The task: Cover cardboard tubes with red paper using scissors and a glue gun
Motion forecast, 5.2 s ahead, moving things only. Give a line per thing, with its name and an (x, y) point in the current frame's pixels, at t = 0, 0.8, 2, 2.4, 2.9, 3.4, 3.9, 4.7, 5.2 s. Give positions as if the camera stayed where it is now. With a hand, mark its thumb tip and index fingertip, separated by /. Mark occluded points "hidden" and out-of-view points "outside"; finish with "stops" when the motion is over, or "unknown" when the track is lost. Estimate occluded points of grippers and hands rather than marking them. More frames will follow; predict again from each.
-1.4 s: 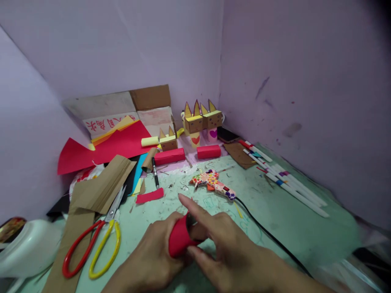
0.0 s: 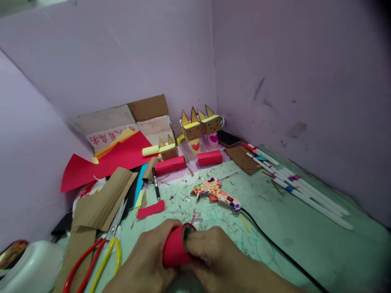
red paper-covered cardboard tube: (177, 246) (183, 242) (182, 223) (178, 225) (177, 229) (179, 219) (171, 233) (159, 230) (155, 226)
left hand: (181, 264)/(187, 241) (177, 250)/(185, 231) (138, 238)/(135, 231) (163, 238)/(165, 243) (163, 240)/(165, 246) (146, 228)/(146, 222) (159, 231)/(164, 216) (150, 230)/(150, 228) (144, 228)/(141, 223)
right hand: (191, 266)/(186, 278) (191, 262)/(192, 265) (195, 209)/(199, 226) (186, 216)/(190, 229) (185, 219)/(194, 234) (187, 217)/(191, 223) (181, 227)/(184, 237) (208, 204)/(210, 202) (213, 203)/(221, 204)

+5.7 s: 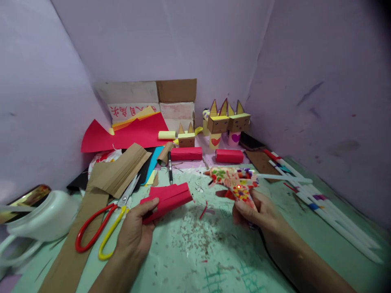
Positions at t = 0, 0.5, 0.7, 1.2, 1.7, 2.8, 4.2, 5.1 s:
red paper-covered cardboard tube: (167, 201) (168, 202) (169, 203) (172, 203) (171, 202) (171, 202) (167, 203) (174, 211)
colorful patterned glue gun: (235, 184) (202, 230) (201, 234) (199, 238) (200, 240) (206, 231) (218, 213) (230, 191)
left hand: (158, 200)/(157, 195) (167, 202)/(165, 203) (168, 202)/(168, 203) (169, 203)/(172, 200) (171, 203)/(172, 200) (171, 203)/(174, 199) (166, 204)/(165, 203) (162, 207)/(161, 201)
right hand: (229, 202)/(228, 208) (222, 231)/(200, 215) (220, 235)/(200, 219) (219, 235)/(196, 223) (218, 236)/(196, 224) (222, 226)/(205, 211) (225, 219)/(215, 204) (231, 189)/(227, 196)

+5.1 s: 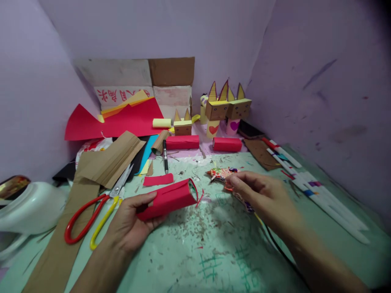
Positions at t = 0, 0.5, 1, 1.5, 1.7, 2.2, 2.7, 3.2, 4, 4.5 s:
red paper-covered cardboard tube: (169, 200) (175, 201) (178, 204) (178, 206) (178, 206) (181, 198) (173, 207) (194, 201) (192, 213) (193, 211)
left hand: (156, 196)/(156, 190) (172, 203)/(170, 198) (174, 205)/(174, 203) (174, 207)/(174, 204) (173, 206)/(173, 203) (171, 207)/(174, 205) (165, 224)/(169, 228) (154, 222)/(150, 193) (131, 197)/(135, 191) (100, 220)/(114, 202)
right hand: (229, 178)/(224, 184) (191, 197)/(198, 177) (200, 206)/(196, 180) (204, 209)/(197, 184) (201, 210)/(198, 184) (199, 200)/(203, 182) (189, 222)/(186, 179) (186, 226)/(178, 208) (183, 227)/(171, 203) (187, 222)/(173, 201)

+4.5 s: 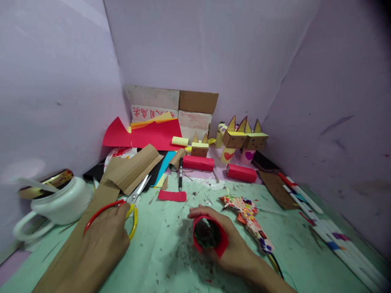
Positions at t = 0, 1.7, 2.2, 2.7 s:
scissors with red and yellow handles: (123, 208) hidden (156, 273) (151, 268)
right hand: (202, 245)/(190, 220) (210, 232)/(196, 219) (215, 211)/(196, 231) (205, 245)/(192, 224)

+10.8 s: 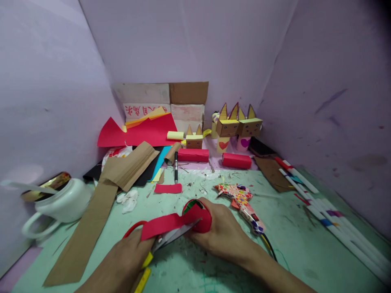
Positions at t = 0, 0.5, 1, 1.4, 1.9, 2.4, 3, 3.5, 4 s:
red paper-covered cardboard tube: (197, 216) (197, 215) (199, 215) (197, 216) (199, 217) (201, 216) (199, 214) (196, 215) (194, 226)
scissors with red and yellow handles: (152, 249) (152, 248) (152, 248) (156, 247) (153, 254) (158, 248) (144, 196) stops
long red paper strip: (162, 225) (165, 227) (165, 228) (165, 227) (170, 231) (169, 222) (169, 196) stops
right hand: (188, 230)/(190, 221) (194, 224)/(194, 221) (194, 223)/(195, 220) (193, 227)/(193, 222) (192, 225)/(194, 222) (191, 223)/(194, 219) (183, 246)/(188, 211) (179, 246)/(183, 201) (197, 188)/(199, 191)

